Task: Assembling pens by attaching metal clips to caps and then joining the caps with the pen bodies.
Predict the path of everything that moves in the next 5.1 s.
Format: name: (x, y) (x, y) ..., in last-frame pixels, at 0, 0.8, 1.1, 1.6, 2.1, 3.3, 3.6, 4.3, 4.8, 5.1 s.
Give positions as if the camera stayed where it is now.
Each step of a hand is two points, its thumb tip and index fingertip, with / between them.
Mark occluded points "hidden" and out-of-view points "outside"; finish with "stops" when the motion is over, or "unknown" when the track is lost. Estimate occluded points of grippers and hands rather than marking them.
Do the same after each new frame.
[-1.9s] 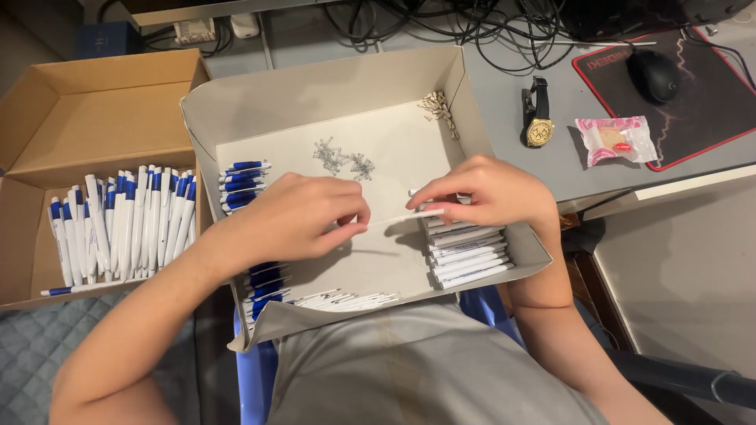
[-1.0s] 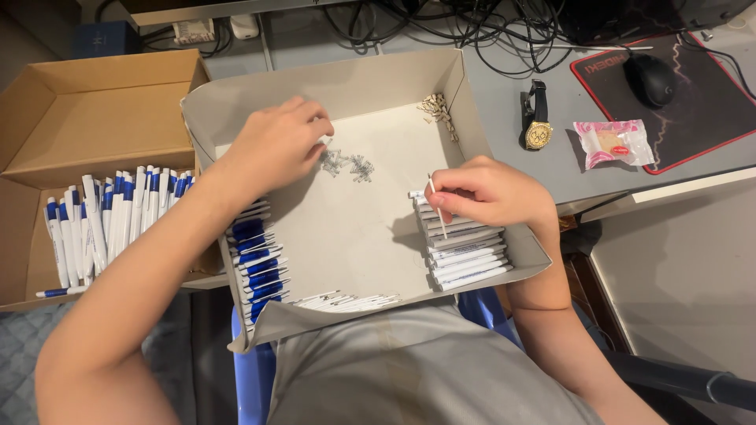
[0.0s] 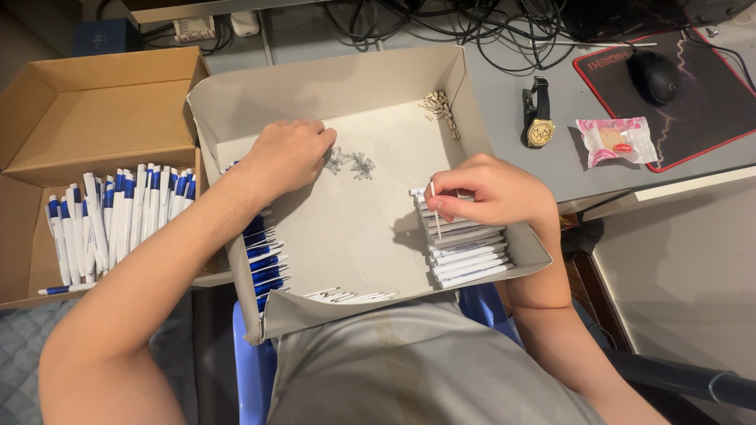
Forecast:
thin white ink refill: (436, 210) (434, 211) (433, 211) (434, 212) (434, 212) (435, 212) (442, 208) (423, 192) stops
small metal spring: hidden hidden hidden hidden hidden hidden (336, 137) (407, 183) (411, 187) (419, 193)
left hand: (316, 157)/(324, 145) (308, 154)/(317, 151) (306, 150)/(313, 150) (303, 149)/(310, 149) (302, 150)/(308, 148) (309, 147)/(315, 135) (330, 145)/(337, 137) (398, 174)/(381, 184) (404, 178)/(388, 188) (410, 185)/(396, 194)

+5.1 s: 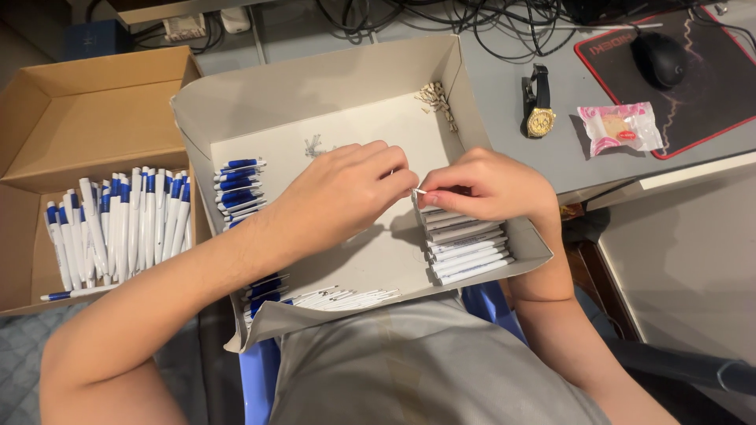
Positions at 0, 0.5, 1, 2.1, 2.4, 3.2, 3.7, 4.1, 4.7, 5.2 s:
thin white ink refill: (422, 191) (431, 190) (434, 195) (438, 204) (438, 205) (423, 205) (425, 208) (409, 223) (406, 226) hidden
small metal spring: (415, 190) (414, 191) (410, 197) (414, 209) (415, 211) (405, 208) (410, 214) (405, 226) hidden hidden
white pen barrel: hidden hidden (418, 191) (422, 175) (406, 159) (382, 204) (383, 214) (390, 229) (391, 231) (394, 234)
left hand: (405, 183)/(391, 192) (393, 183)/(399, 163) (392, 192)/(399, 181) (405, 177)/(400, 171) (394, 157)/(390, 149) (384, 207)/(384, 200) (385, 215)/(385, 209) (395, 232)/(387, 229) (390, 232)/(383, 232) (393, 236)/(379, 237)
right hand: (428, 192)/(433, 209) (428, 190)/(425, 203) (428, 195)/(413, 200) (430, 203)/(429, 211) (432, 205)/(431, 214) (425, 206)/(410, 204) (433, 207)/(430, 209) (426, 225)/(422, 226) (424, 223)/(420, 224) (416, 227)/(416, 226)

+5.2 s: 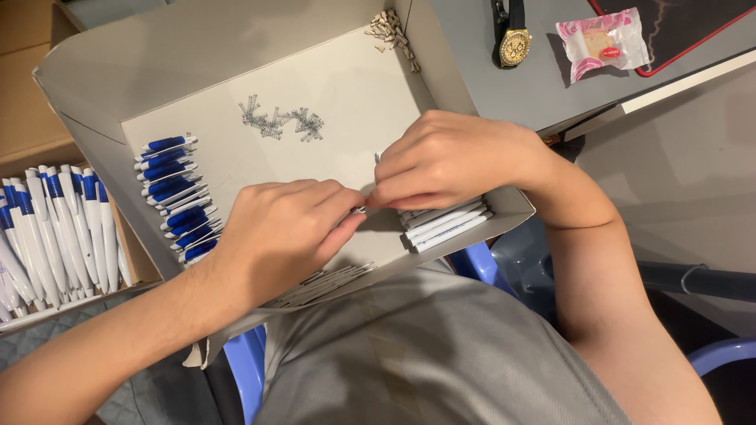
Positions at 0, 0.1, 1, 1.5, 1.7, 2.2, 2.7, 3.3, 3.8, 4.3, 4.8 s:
white pen barrel: (358, 210) (358, 210) (355, 205) (333, 202) (332, 201) (331, 201) (333, 204) (333, 204) (314, 207) stops
left hand: (357, 212)/(341, 215) (357, 214)/(341, 216) (352, 211)/(348, 200) (329, 210)/(335, 194) (322, 204)/(325, 187) (316, 203)/(323, 200) (321, 203)/(326, 201) (324, 201)/(328, 197) (320, 200)/(329, 207) (317, 204)/(321, 205) (327, 206)/(326, 206)
right hand: (380, 201)/(381, 198) (380, 201)/(379, 200) (384, 213)/(352, 184) (378, 200)/(355, 187) (381, 196)/(362, 189) (379, 188)/(367, 179) (381, 191)/(366, 183) (377, 161)/(349, 141) (410, 24)/(404, 31) (399, 20)/(403, 30) (406, 26)/(407, 45)

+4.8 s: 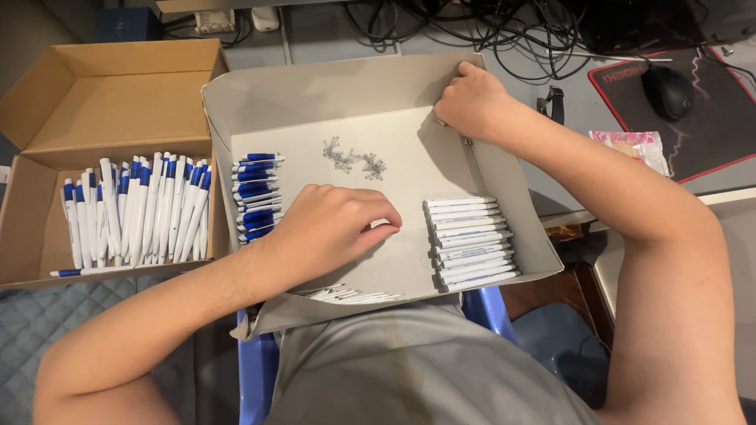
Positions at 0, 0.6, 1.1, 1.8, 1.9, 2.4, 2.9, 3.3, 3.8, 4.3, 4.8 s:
white pen barrel: (378, 223) (380, 221) (382, 226) (393, 221) (392, 221) (392, 222) (392, 223) (392, 226) stops
small cream plastic pen insert: hidden hidden hidden (418, 145) (416, 160) (397, 201) (396, 208) hidden hidden hidden hidden
left hand: (395, 226)/(391, 228) (395, 224)/(392, 227) (394, 222)/(389, 225) (387, 214)/(392, 198) (387, 215)/(390, 198) (383, 217)/(383, 200) (382, 216)/(380, 200) (381, 218)/(378, 200) (380, 218)/(378, 203) (332, 193)/(336, 172) (249, 157)/(256, 156)
right hand: (471, 109)/(468, 124) (471, 107)/(470, 121) (449, 122)/(464, 119) (423, 151)/(428, 150) (420, 164)/(422, 166) (418, 199)/(419, 204) (409, 202)/(408, 207) (399, 206)/(396, 209) (393, 212)/(395, 212) (393, 217)/(393, 220) (395, 227)/(393, 230)

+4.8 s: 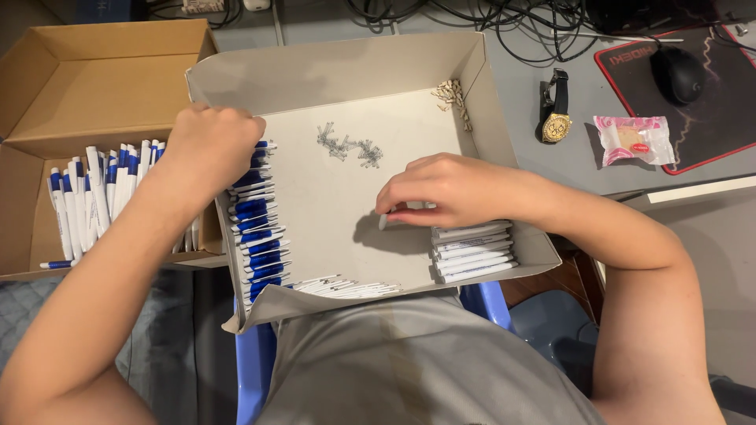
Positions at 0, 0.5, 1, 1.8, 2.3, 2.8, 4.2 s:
white pen barrel: (384, 220) (387, 220) (388, 218) (389, 219) (396, 208) (401, 203) (400, 169)
small cream plastic pen insert: hidden hidden (393, 212) (394, 213) (393, 207) (384, 200) (373, 167)
left hand: (238, 143)/(245, 142) (240, 138)/(248, 145) (240, 139)/(245, 153) (242, 138)/(246, 151) (242, 138)/(247, 151) (253, 146)/(252, 143) (332, 177)/(340, 161)
right hand: (388, 216)/(386, 219) (391, 221)/(379, 225) (391, 219)/(381, 221) (389, 224)/(383, 223) (394, 216)/(394, 219) (389, 212)/(388, 208) (393, 176)/(367, 162)

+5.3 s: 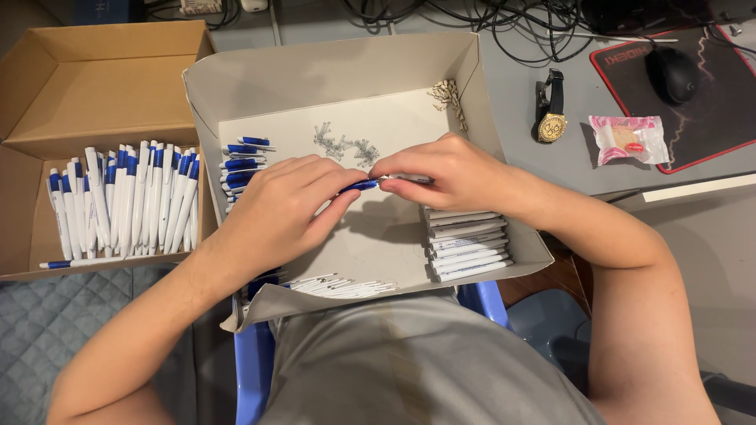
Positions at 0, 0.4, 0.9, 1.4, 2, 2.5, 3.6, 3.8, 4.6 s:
small cream plastic pen insert: (387, 170) (393, 170) (389, 180) (389, 185) (386, 182) (391, 188) (388, 182) (390, 180) hidden
blue pen cap with white clicker: (360, 185) (347, 185) (359, 208) (354, 220) (347, 214) (352, 217) (347, 209) (348, 199) (358, 183)
left hand: (357, 193)/(364, 177) (341, 190)/(355, 179) (374, 197)/(377, 186) (375, 189)/(382, 190) (373, 177)/(377, 181) (377, 185)/(381, 188) (368, 178)/(370, 185) (374, 186)/(357, 176) (366, 192)/(365, 177)
right hand: (386, 187)/(373, 175) (390, 174)/(377, 173) (392, 182)/(382, 185) (392, 187)/(381, 193) (392, 185)/(385, 192) (392, 192)/(383, 196) (396, 181)/(374, 178) (396, 180)/(378, 177) (390, 182)/(379, 169)

